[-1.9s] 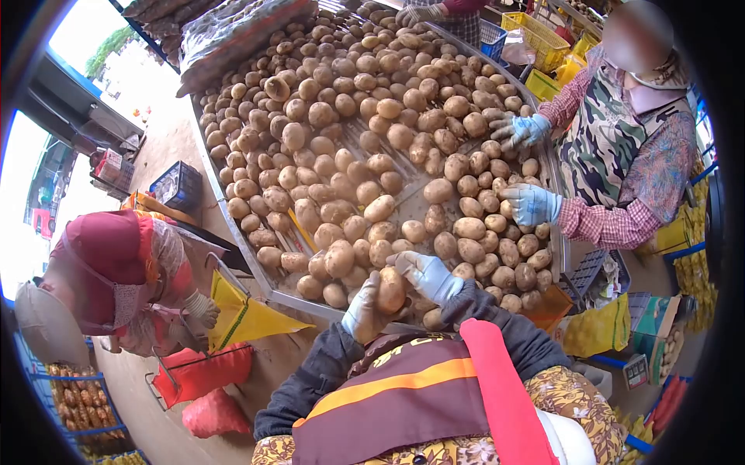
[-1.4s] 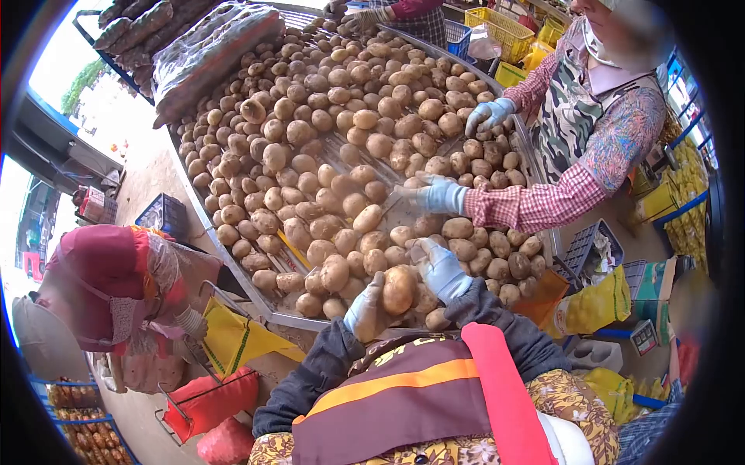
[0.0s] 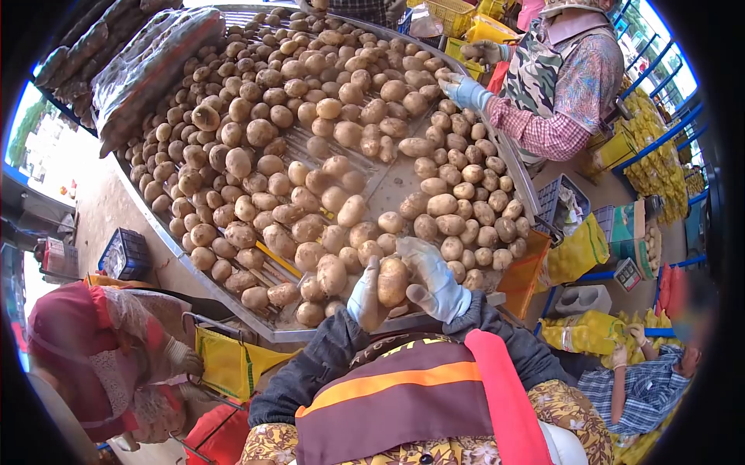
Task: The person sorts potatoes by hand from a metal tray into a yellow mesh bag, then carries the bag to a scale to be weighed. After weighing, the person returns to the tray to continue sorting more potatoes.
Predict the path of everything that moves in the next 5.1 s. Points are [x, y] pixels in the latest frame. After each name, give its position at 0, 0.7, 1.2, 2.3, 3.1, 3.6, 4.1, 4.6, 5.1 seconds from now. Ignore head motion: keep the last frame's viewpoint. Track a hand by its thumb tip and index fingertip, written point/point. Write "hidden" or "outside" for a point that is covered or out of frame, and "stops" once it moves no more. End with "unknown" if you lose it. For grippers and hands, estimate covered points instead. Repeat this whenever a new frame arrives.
large golden oval potato: [392, 282] [406, 298] [397, 304] [308, 319] [349, 295] [352, 288] [385, 294] [376, 296] [361, 295]
large mottled brown potato: hidden hidden hidden hidden [411, 250] [414, 256] [419, 279] [404, 278] [390, 278]
left hand: [375, 258]/[404, 259] [395, 275]/[412, 275] [393, 273]/[408, 267] [282, 299]/[308, 297] [330, 273]/[352, 273] [329, 264]/[355, 267] [368, 258]/[406, 262] [365, 267]/[388, 267] [340, 271]/[365, 268]
right hand: [401, 300]/[401, 248] [388, 244]/[390, 220] [376, 277]/[374, 253] [355, 303]/[325, 287] [419, 277]/[420, 248] [439, 234]/[402, 240] [429, 251]/[416, 250] [404, 262]/[396, 255] [381, 298]/[381, 262]

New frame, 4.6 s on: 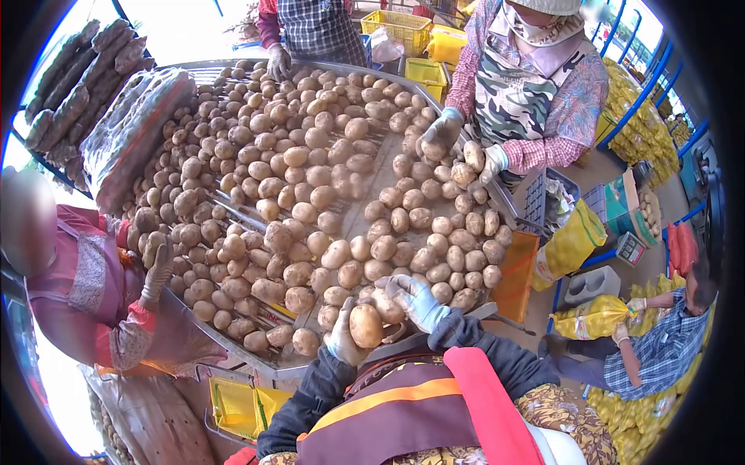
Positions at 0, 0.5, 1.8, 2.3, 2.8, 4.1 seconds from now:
large golden oval potato: [365, 325] [351, 327] [348, 321] [409, 311] [322, 366] hidden
large mottled brown potato: [389, 305] [372, 307] [399, 297] [442, 296] [344, 340] hidden
left hand: [349, 299]/[373, 297] [327, 307]/[351, 301] [334, 289]/[365, 284] [396, 284]/[422, 283] [302, 327]/[336, 313] [321, 354]/[298, 326]
right hand: [385, 289]/[378, 284] [367, 326]/[361, 293] [417, 274]/[391, 275] [456, 291]/[441, 275] [407, 259]/[403, 255] [393, 301]/[393, 272]

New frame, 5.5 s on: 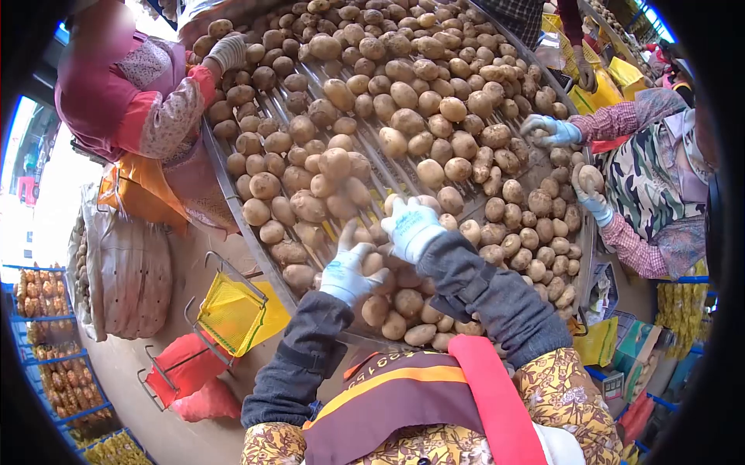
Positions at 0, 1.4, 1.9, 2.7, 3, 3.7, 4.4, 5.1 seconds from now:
smooth pale oval potato: [371, 264] [305, 234] [379, 309] [414, 341] [409, 343] [389, 346] [267, 351] hidden
rough round brown potato: hidden hidden [430, 253] [434, 308] [424, 312] [405, 316] [270, 321] hidden
left hand: [385, 275]/[375, 250] [320, 232]/[306, 224] [385, 308]/[388, 291] [417, 309]/[435, 303] [410, 311]/[425, 299] [382, 311]/[404, 306] [245, 330]/[269, 315] [413, 354]/[427, 324]
right hand: [390, 246]/[390, 224] [312, 192]/[316, 178] [426, 236]/[416, 233] [444, 301]/[423, 280] [426, 313]/[415, 289] [399, 323]/[395, 300] [454, 269]/[454, 269] [457, 358]/[457, 335]

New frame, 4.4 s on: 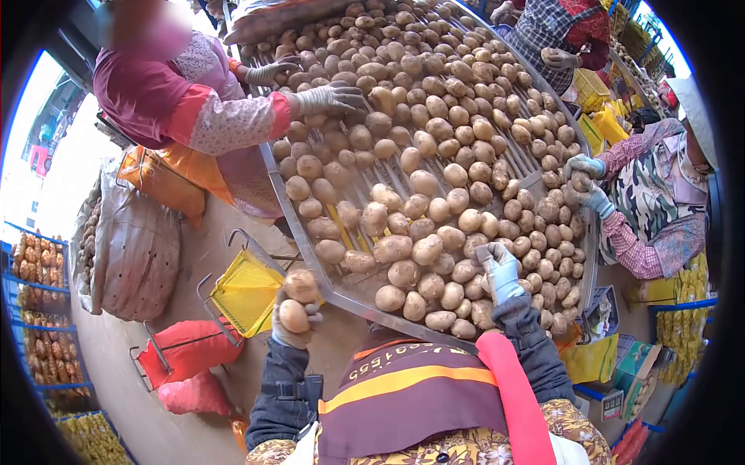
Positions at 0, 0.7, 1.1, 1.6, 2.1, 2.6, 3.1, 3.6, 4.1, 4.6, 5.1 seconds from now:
dusty brown potato: hidden hidden hidden [391, 265] [144, 303] hidden hidden hidden hidden hidden hidden
left hand: [275, 291]/[301, 281] [435, 333]/[450, 302] [408, 275]/[400, 244] [399, 285]/[387, 245] [146, 312]/[154, 304] [376, 294]/[379, 256] [477, 329]/[499, 314] [485, 259]/[493, 230] [481, 257]/[486, 231] [490, 255]/[495, 228] [493, 286]/[488, 286]
right hand: [477, 248]/[476, 250] [475, 342]/[475, 317] [492, 332]/[495, 318] [393, 289]/[394, 254] [380, 290]/[374, 271] [494, 275]/[511, 253] [505, 330]/[532, 306] [500, 277]/[512, 256] [556, 282]/[568, 268] [570, 292]/[577, 285] [557, 260]/[566, 248]

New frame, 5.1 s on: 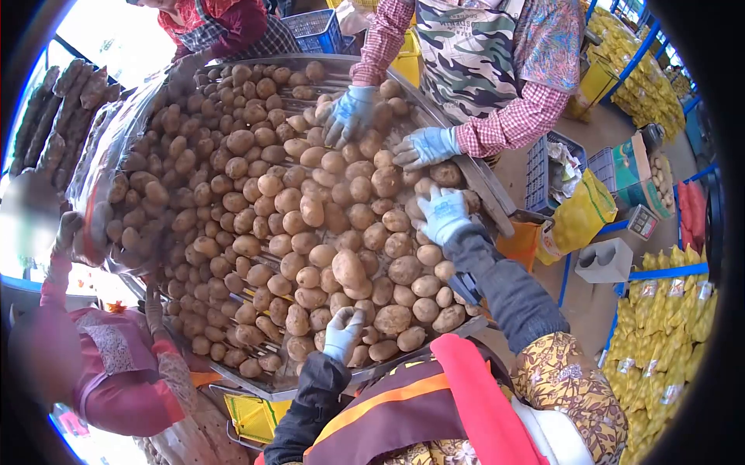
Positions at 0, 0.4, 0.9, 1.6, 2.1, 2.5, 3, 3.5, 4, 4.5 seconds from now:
small tan potato: hidden hidden [353, 324] [313, 413] hidden hidden hidden hidden hidden hidden
pinkish oblong potato: hidden hidden hidden hidden hidden hidden hidden [430, 276] [414, 298] [389, 315]
left hand: [363, 314]/[364, 313] [390, 338]/[384, 316] [320, 309]/[359, 304] [297, 409]/[310, 405] outside [332, 395]/[326, 378] [377, 354]/[381, 334] [372, 352]/[374, 336] [384, 340]/[381, 334] [340, 340]/[349, 326]
right hand: [421, 222]/[423, 198] [476, 278]/[482, 256] [425, 286]/[423, 262] [351, 350]/[330, 339] [346, 348]/[326, 336] [411, 361]/[404, 342] [401, 293]/[400, 287] [423, 257]/[416, 271] [411, 274]/[402, 283] [387, 304]/[378, 299]

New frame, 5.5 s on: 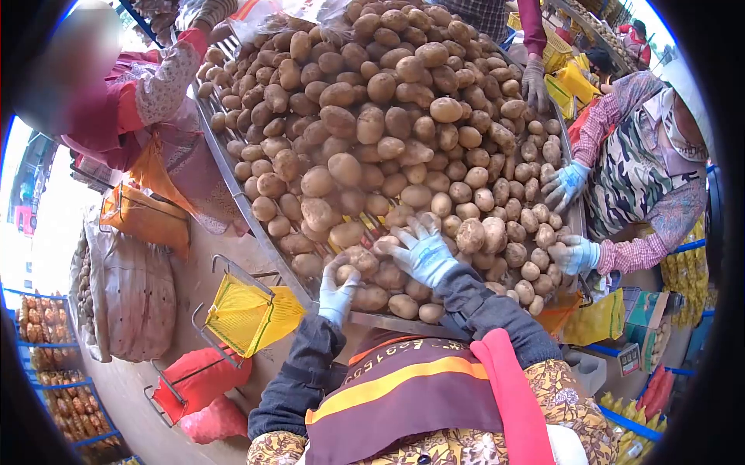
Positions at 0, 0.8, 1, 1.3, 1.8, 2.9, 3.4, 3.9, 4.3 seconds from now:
small round pale potato: [346, 276] [270, 352] [260, 370] [156, 415] hidden hidden hidden hidden hidden
round blotchy potato: hidden hidden hidden hidden hidden [530, 232] [553, 282] [560, 308] [552, 302]
left hand: [355, 270]/[346, 257] [247, 346]/[259, 341] [235, 373]/[244, 368] [170, 412]/[173, 403] [409, 310]/[416, 275] [467, 311]/[480, 274] [482, 310]/[505, 280] [479, 312]/[502, 290] [479, 327]/[506, 298]
right hand: [398, 261]/[384, 246] [523, 315]/[514, 311] [529, 256]/[523, 252] [504, 250]/[502, 239] [474, 273]/[482, 250] [535, 218]/[543, 212] [548, 288]/[561, 273] [560, 305]/[574, 294] [544, 308]/[559, 294]

